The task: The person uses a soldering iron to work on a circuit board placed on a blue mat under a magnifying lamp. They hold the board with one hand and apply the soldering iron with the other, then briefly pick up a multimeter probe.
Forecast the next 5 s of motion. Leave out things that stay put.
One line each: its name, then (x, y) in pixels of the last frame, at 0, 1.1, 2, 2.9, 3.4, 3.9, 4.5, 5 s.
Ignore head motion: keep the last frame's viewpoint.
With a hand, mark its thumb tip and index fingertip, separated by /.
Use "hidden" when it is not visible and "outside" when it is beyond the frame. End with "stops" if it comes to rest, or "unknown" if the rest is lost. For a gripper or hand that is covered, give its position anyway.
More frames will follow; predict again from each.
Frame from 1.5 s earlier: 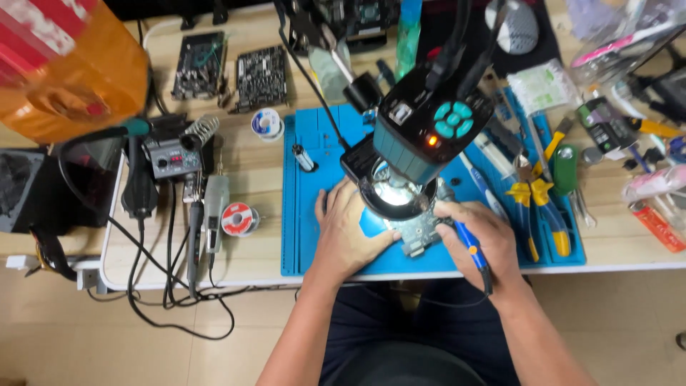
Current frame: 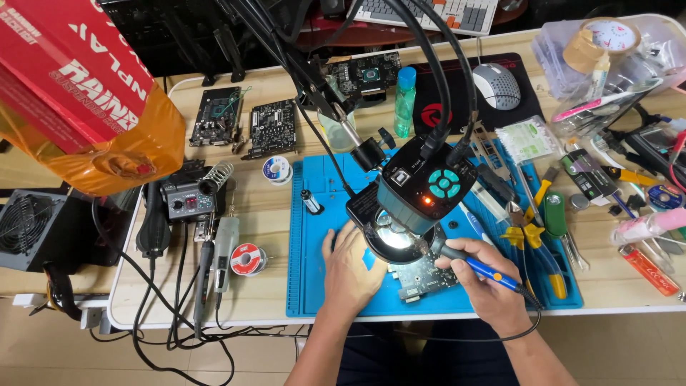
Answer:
right hand: (455, 263)/(448, 243) (447, 264)/(438, 251) stops

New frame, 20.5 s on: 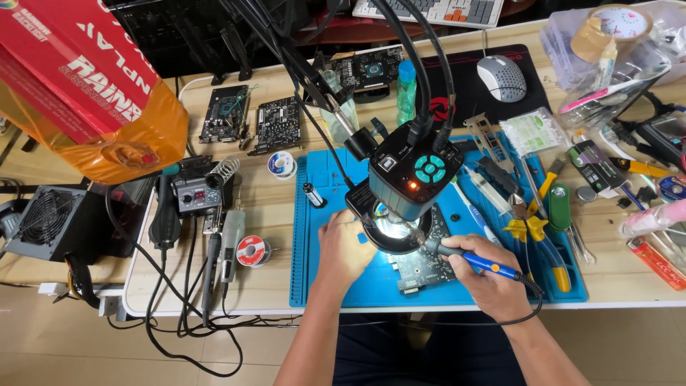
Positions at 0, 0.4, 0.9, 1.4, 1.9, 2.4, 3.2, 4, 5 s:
blue soldering iron: (479, 262) (479, 261) (478, 260) (480, 261) (492, 285) outside (163, 285) (193, 217) (188, 238)
left hand: (378, 235)/(378, 227) (381, 237)/(372, 246) (379, 236)/(372, 247) (378, 234)/(374, 238) (362, 244)/(363, 232) outside (155, 309)/(154, 291) (187, 228)/(180, 221) (195, 318)/(162, 304)
right hand: (451, 259)/(443, 244) (452, 257)/(443, 242) (451, 257)/(443, 242) (453, 257)/(444, 242) (471, 280)/(472, 265) outside/(377, 355) (448, 372)/(436, 357) (449, 364)/(438, 350) (445, 365)/(437, 354)

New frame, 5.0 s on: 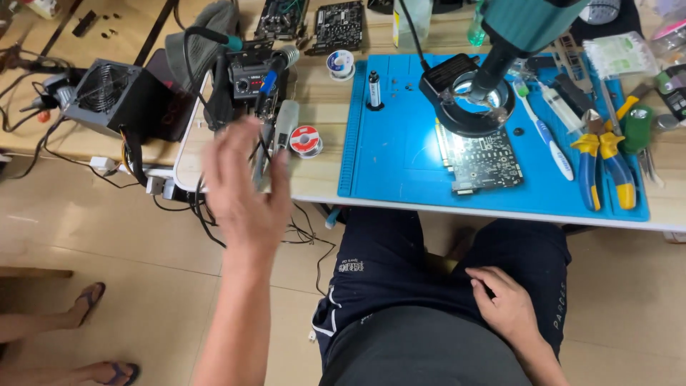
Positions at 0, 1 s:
left hand: (279, 146)/(254, 120) (337, 258)/(338, 252)
right hand: (475, 281)/(467, 272) (572, 266)/(563, 260)

